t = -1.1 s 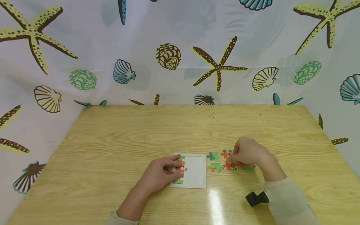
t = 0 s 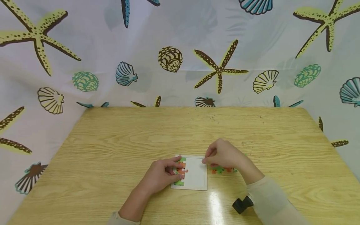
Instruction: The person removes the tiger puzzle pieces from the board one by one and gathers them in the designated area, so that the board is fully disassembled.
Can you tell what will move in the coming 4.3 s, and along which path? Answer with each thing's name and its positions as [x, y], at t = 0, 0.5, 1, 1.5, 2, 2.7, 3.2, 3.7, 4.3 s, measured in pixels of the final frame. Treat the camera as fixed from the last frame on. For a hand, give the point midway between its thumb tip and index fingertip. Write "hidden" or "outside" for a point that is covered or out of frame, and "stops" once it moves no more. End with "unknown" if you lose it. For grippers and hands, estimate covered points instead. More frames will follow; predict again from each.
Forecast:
left hand: [175, 166] [175, 166] [174, 166] [173, 165] [172, 162] [169, 159] stops
right hand: [193, 156] [185, 161] [177, 164] [176, 163] [175, 157] [174, 157] [171, 156] [171, 157] [178, 156]

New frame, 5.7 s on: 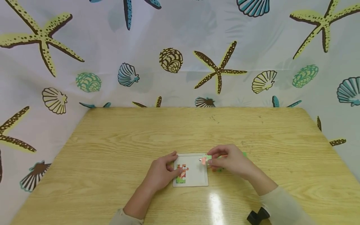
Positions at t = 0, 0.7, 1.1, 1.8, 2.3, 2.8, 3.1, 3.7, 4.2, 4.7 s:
green and orange puzzle piece with tiger eye: [206, 160] [213, 164] [215, 168] [218, 177] [218, 178] stops
right hand: [196, 154] [202, 157] [205, 161] [206, 167] [207, 170] [207, 171] [207, 171] [206, 171] [208, 171] [203, 170]

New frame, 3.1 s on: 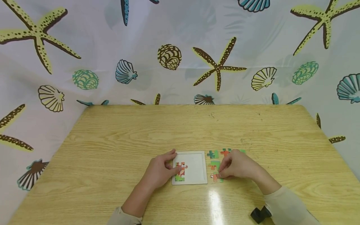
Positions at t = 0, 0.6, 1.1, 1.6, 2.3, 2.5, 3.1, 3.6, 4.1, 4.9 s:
right hand: [206, 169] [205, 169] [207, 169] [202, 168] [195, 164] [193, 164] [186, 160] [181, 160] [177, 158] [175, 158]

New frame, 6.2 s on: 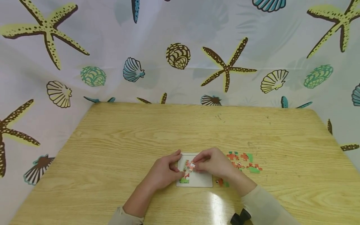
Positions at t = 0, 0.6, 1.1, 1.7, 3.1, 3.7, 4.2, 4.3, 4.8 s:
orange and white tiger puzzle piece: [190, 166] [194, 168] [198, 166] [206, 169] [225, 174] [230, 175] [234, 178] stops
right hand: [183, 160] [186, 159] [189, 159] [196, 162] [213, 165] [218, 166] [221, 169] stops

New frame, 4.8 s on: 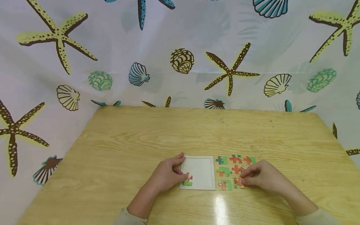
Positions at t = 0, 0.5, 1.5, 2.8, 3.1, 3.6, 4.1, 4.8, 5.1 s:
right hand: [225, 174] [226, 175] [222, 172] [208, 166] [203, 166] [194, 168] [187, 170] [182, 170] [181, 170]

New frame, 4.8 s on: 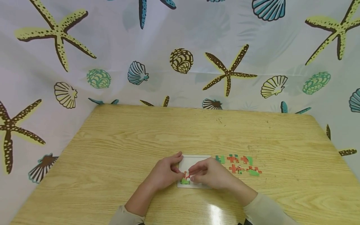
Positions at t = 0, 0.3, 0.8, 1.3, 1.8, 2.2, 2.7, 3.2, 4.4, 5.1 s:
green corner puzzle piece with tiger body: [186, 179] [186, 180] [186, 179] [186, 180] [186, 180] [187, 179] [189, 178] [188, 174] [196, 176] [200, 176]
right hand: [180, 169] [179, 169] [179, 170] [180, 170] [180, 170] [181, 170] [182, 166] [181, 166] [188, 165] [191, 167]

